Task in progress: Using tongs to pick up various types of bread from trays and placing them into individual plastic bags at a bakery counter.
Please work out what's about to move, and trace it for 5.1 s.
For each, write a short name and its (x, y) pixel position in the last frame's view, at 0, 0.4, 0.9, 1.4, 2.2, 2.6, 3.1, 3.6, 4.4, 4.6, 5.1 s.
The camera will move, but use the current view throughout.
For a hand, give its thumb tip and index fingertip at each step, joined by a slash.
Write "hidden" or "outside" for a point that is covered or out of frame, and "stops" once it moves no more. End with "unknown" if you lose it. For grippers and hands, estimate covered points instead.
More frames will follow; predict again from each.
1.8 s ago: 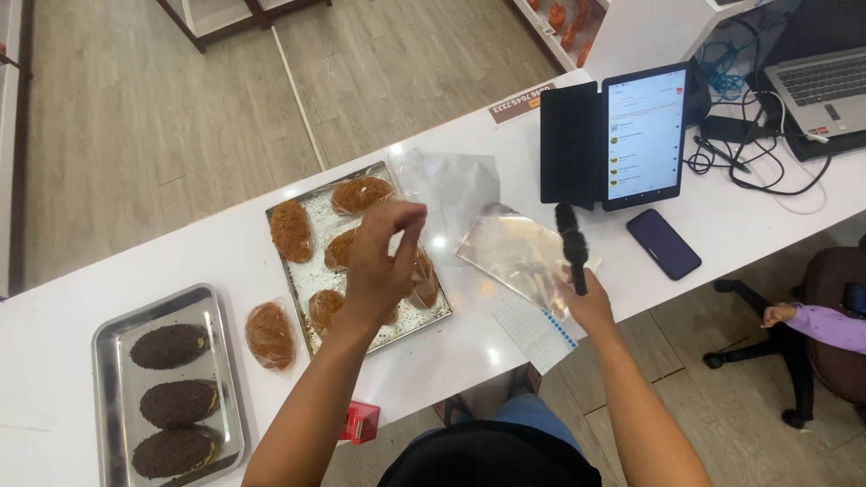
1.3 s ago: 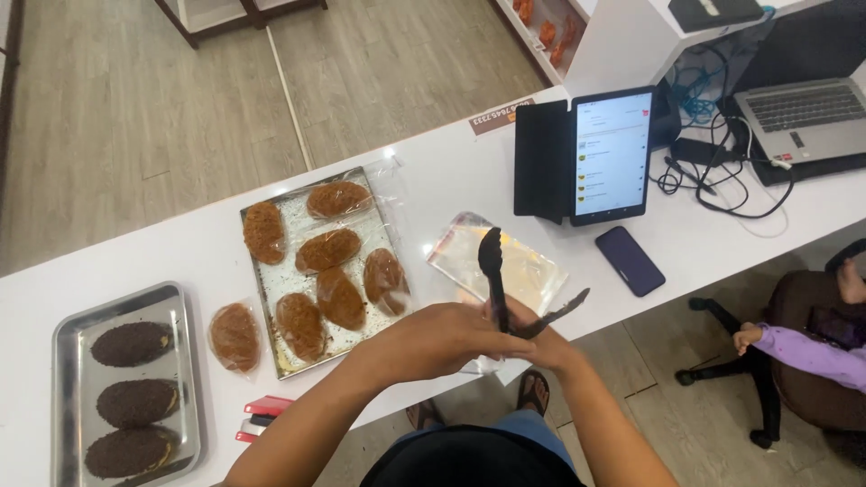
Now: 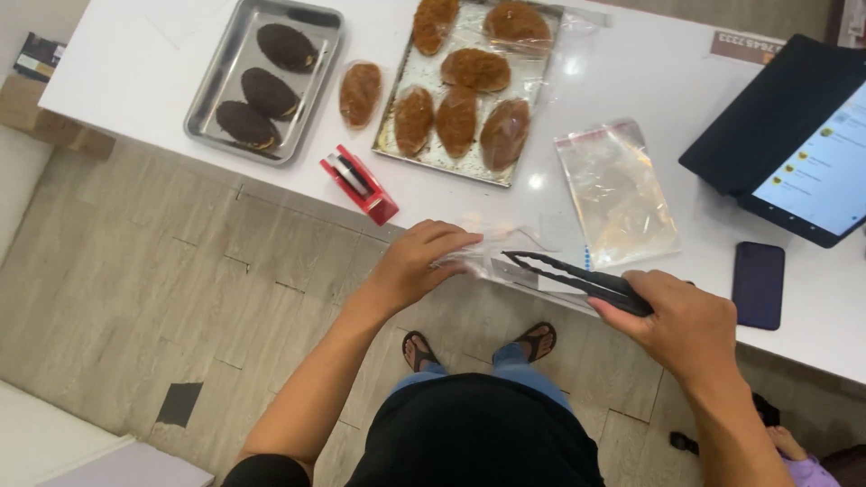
black tongs: (579, 279) (390, 293) (366, 228) (347, 177) (287, 80) (257, 37) (303, 57) (415, 38) (419, 40) (421, 48) (430, 52)
clear plastic bag: (498, 257) (353, 291) (352, 212) (361, 156) (276, 80) (241, 10) outside outside outside outside outside
left hand: (470, 267)/(480, 238) (395, 327)/(405, 315) (299, 339)/(249, 290) (361, 221)/(347, 150) (279, 113)/(296, 77) (195, 21)/(257, 3) outside outside outside outside outside
right hand: (594, 302)/(636, 310) (414, 318)/(435, 323) (373, 242)/(367, 270) (364, 193)/(357, 208) (287, 105)/(307, 83) (245, 68)/(283, 46) (279, 78)/(324, 73) (391, 33)/(449, 54) (404, 43)/(429, 60) (403, 48)/(446, 63) (411, 59)/(444, 66)

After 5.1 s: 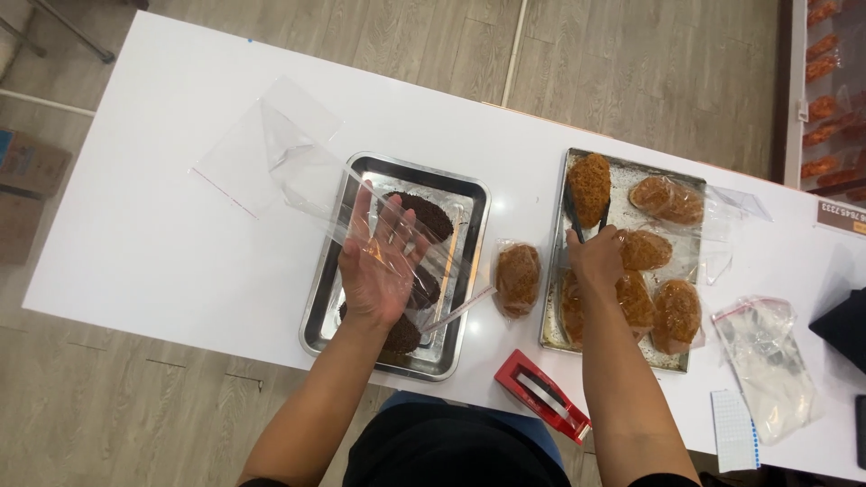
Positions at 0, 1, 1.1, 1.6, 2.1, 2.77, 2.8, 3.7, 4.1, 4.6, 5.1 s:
black tongs: (587, 223) (606, 321) (620, 324) (710, 392) (663, 363) (619, 358) (631, 369) outside outside (709, 427) outside
clear plastic bag: (368, 223) (554, 247) (576, 252) (642, 328) (513, 252) (513, 305) (516, 306) (664, 468) (662, 444) (577, 399) (574, 221)
golden floss bun: (589, 188) (551, 248) (566, 246) (622, 314) (490, 246) (502, 286) (505, 288) (660, 469) (653, 437) (566, 382) (573, 216)
left hand: (342, 240)/(365, 188) (564, 293)/(543, 208) (609, 322)/(603, 249) (640, 372)/(642, 272) (459, 255)/(489, 213) (465, 273)/(527, 241) (467, 276)/(528, 246) (611, 432)/(621, 415) (623, 413)/(625, 402) (585, 371)/(592, 372) (573, 191)/(578, 205)
right hand: (569, 231)/(602, 237) (623, 361)/(621, 319) (641, 365)/(642, 313) (728, 439)/(759, 347) (689, 428)/(716, 337) (544, 362)/(556, 339) (554, 360)/(561, 343) (720, 482)/(731, 469) (713, 474)/(720, 459) (664, 428)/(681, 412) outside

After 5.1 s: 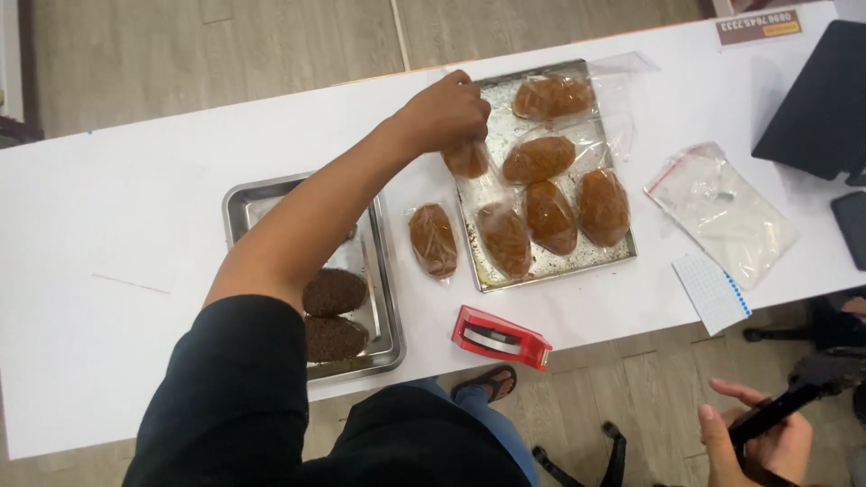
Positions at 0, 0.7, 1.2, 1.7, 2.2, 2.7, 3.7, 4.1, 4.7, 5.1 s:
black tongs: (778, 413) outside outside outside outside (847, 254) (773, 209) (854, 234) (784, 225) (762, 229)
clear plastic bag: (467, 157) (478, 133) stops
golden floss bun: (464, 153) (480, 135) stops
stack of clear plastic bags: (721, 214) (721, 214) (721, 214) (714, 220) (701, 228) (741, 215) (824, 191) (749, 254) (714, 243) (710, 241)
left hand: (446, 129)/(457, 141) outside/(548, 482) (726, 393)/(709, 390) (675, 212)/(666, 201) (666, 217)/(672, 200) (701, 160)/(698, 171) (865, 187)/(865, 163) (802, 228)/(814, 202) (674, 273)/(693, 252) (642, 272)/(680, 239)
right hand: (703, 400)/(721, 387) outside outside outside outside/(865, 329) (865, 288)/(844, 273) (740, 255)/(728, 241) (780, 276)/(800, 263) (795, 269)/(783, 238) (775, 277)/(746, 251)

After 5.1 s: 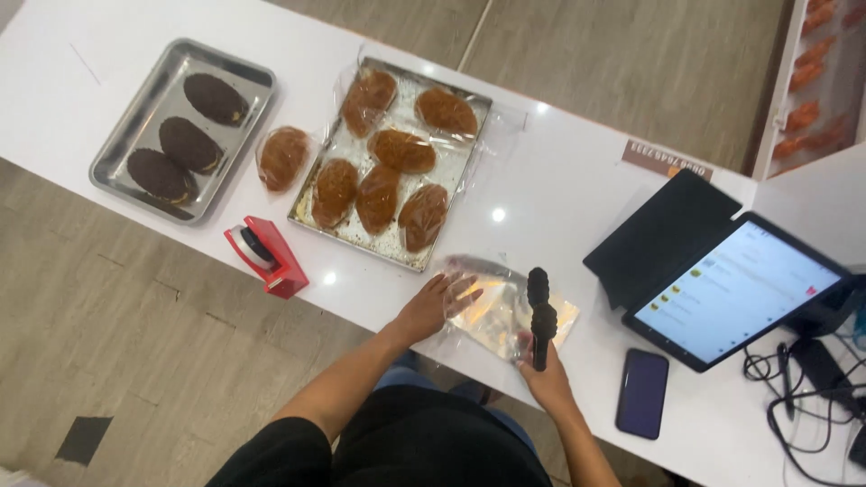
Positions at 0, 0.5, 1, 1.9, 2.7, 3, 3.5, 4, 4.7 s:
black tongs: (541, 319) (537, 311) (555, 311) (569, 323) (572, 406) (560, 409) (501, 391) (270, 387) (52, 294)
clear plastic bag: hidden hidden (489, 303) (462, 304) hidden hidden (369, 344) (187, 420) (36, 363)
left hand: (439, 302)/(478, 289) (454, 300)/(456, 295) (442, 306)/(455, 311) (402, 288)/(412, 280) (454, 290)/(446, 264) (442, 286)/(445, 268) (319, 361)/(294, 311) outside/(123, 433) (76, 405)/(80, 389)
right hand: (521, 363)/(522, 333) (513, 351)/(523, 338) (512, 342)/(523, 338) (532, 360)/(541, 349) (540, 440)/(544, 425) (528, 444)/(527, 434) (448, 412)/(454, 394) (209, 420)/(233, 398) (31, 344)/(46, 321)

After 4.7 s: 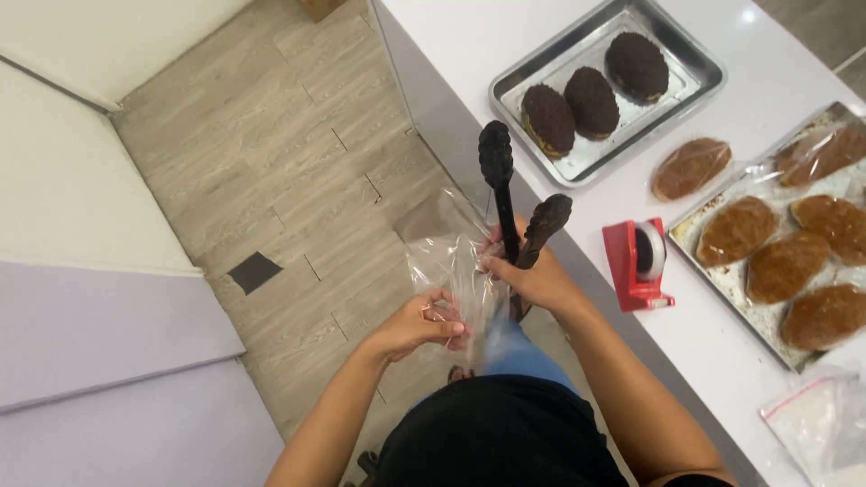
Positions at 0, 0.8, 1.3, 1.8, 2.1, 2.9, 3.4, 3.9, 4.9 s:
black tongs: (518, 223) (507, 115) outside outside outside outside (664, 43) (652, 84) (695, 48)
clear plastic bag: (453, 271) (451, 23) outside outside outside outside outside outside outside
chocolate sprinkle bun: (636, 68) (636, 68) (636, 68) (636, 68) (636, 68) (636, 68) (636, 68) (626, 68) (634, 34)
left hand: (461, 325)/(455, 306) (503, 115)/(492, 79) (465, 10)/outside outside outside outside outside outside outside
right hand: (480, 259)/(491, 242) (527, 132)/(522, 155) (470, 8)/outside outside outside (544, 6)/(571, 8) (648, 60)/(676, 39) (646, 105)/(679, 86) (690, 70)/(707, 43)

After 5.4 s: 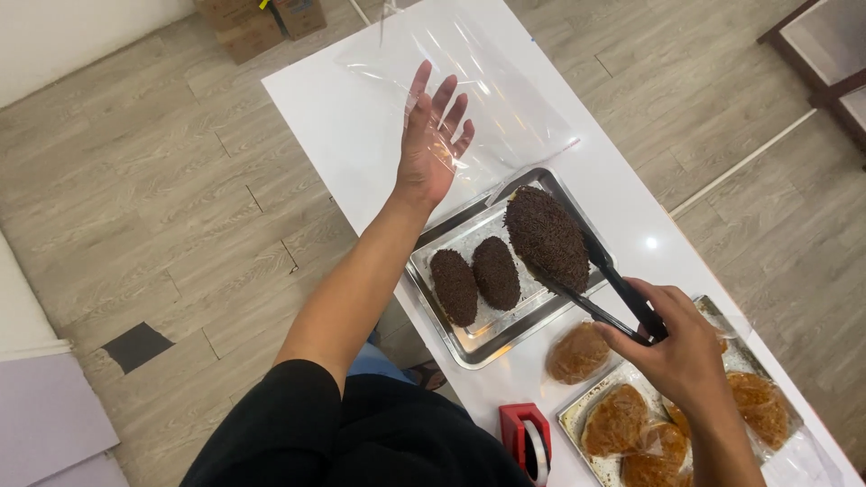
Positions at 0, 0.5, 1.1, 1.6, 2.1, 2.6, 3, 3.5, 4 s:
black tongs: (606, 292) (613, 270) (596, 249) (597, 192) (552, 134) (531, 96) (631, 169) (498, 131) (645, 222)
clear plastic bag: (460, 108) (478, 98) (541, 125) (576, 95) (542, 76) (507, 66) (482, 85) (499, 171) (546, 306)
chocolate sprinkle bun: (547, 239) (559, 213) (538, 178) (554, 104) (519, 69) (490, 38) (473, 74) (499, 166) (549, 278)
left hand: (425, 95)/(427, 65) (429, 78)/(448, 58) (483, 135)/(535, 82) (520, 147)/(608, 113) (495, 96)/(569, 70) (459, 22)/(515, 1) (452, 59)/(498, 51) (486, 173)/(548, 202) (498, 241)/(523, 253)
right hand: (598, 328)/(620, 282) (597, 305)/(635, 260) (578, 280)/(625, 234) (583, 226)/(673, 193) (525, 161)/(660, 98) (499, 141)/(634, 58) (585, 200)/(616, 195) (505, 203)/(523, 185) (609, 276)/(639, 274)

